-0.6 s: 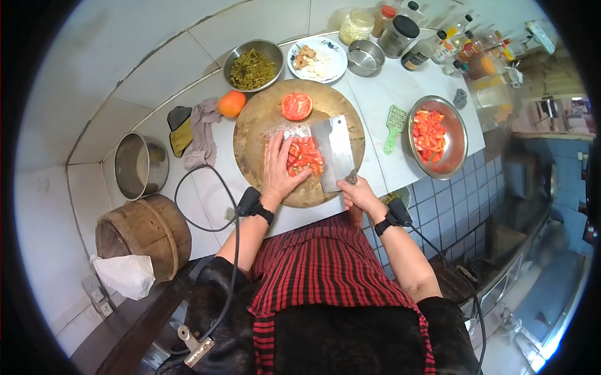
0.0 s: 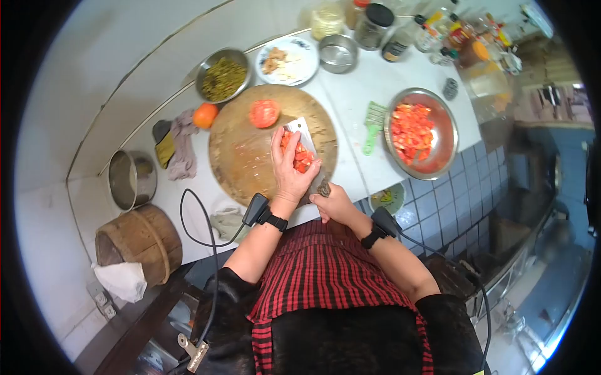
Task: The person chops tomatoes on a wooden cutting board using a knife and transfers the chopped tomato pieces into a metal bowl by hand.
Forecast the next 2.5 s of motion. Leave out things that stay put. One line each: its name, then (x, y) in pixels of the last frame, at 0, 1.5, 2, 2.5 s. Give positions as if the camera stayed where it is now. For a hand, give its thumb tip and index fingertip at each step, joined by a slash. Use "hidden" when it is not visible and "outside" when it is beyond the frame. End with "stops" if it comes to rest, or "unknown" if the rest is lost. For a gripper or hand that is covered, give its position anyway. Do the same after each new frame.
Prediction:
steel cleaver: (306, 150) (307, 154) (284, 163) (272, 159)
tomato half: (264, 112) (275, 170) (270, 164) (267, 166)
left hand: (318, 161)/(299, 133) (272, 182)/(286, 160) (272, 180)/(275, 169) (270, 180)/(272, 170)
right hand: (311, 197)/(315, 198) (334, 186)/(338, 183) (313, 188)/(317, 180) (303, 183)/(311, 177)

